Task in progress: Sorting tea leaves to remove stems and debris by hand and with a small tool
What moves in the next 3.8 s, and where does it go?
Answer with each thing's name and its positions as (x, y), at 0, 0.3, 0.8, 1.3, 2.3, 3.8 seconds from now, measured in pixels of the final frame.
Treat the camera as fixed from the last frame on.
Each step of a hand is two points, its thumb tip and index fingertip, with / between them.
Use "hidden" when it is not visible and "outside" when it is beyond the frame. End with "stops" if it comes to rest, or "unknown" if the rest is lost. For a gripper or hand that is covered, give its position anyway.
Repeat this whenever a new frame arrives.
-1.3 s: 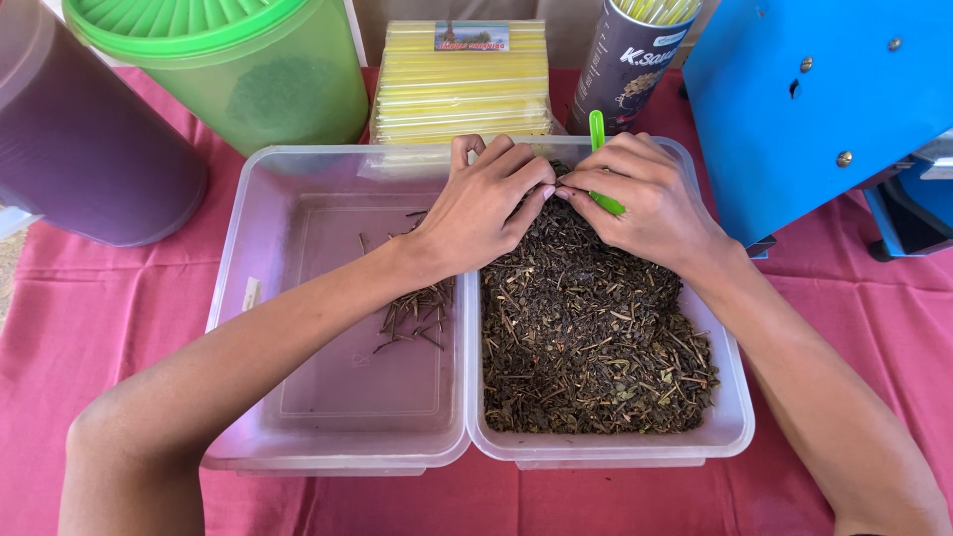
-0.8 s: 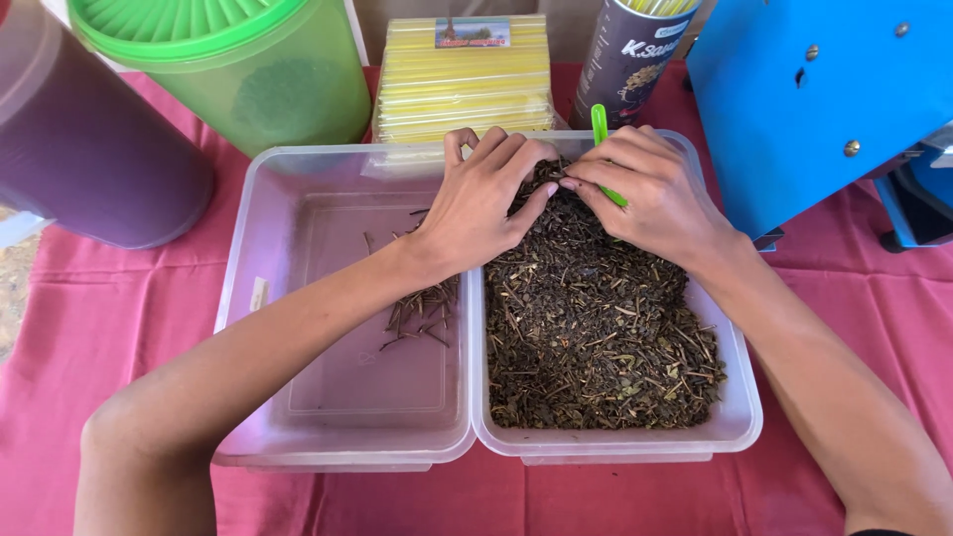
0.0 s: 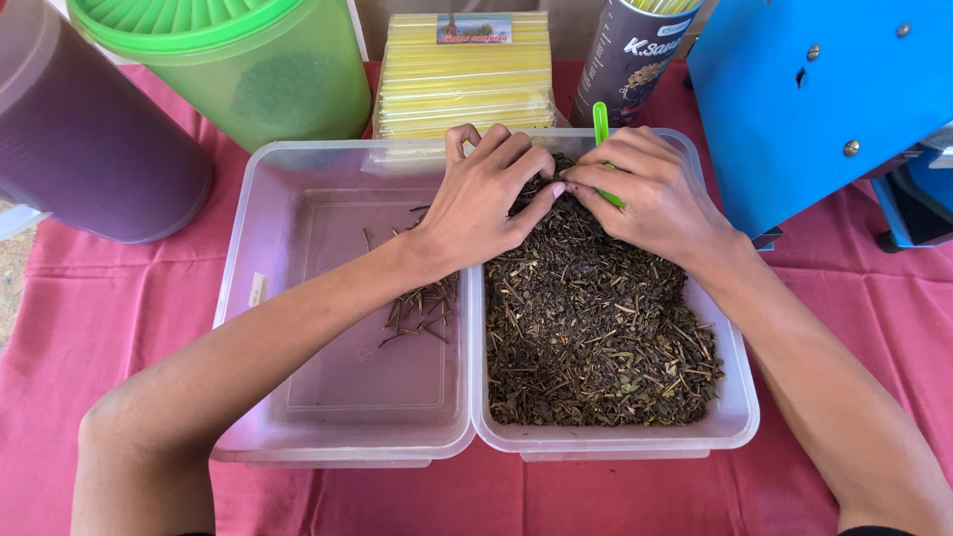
right hand: (578, 179)/(575, 183) (576, 178)/(573, 182) (575, 178)/(574, 182) (573, 181)/(578, 188) (565, 176)/(573, 183) (560, 201)/(556, 184)

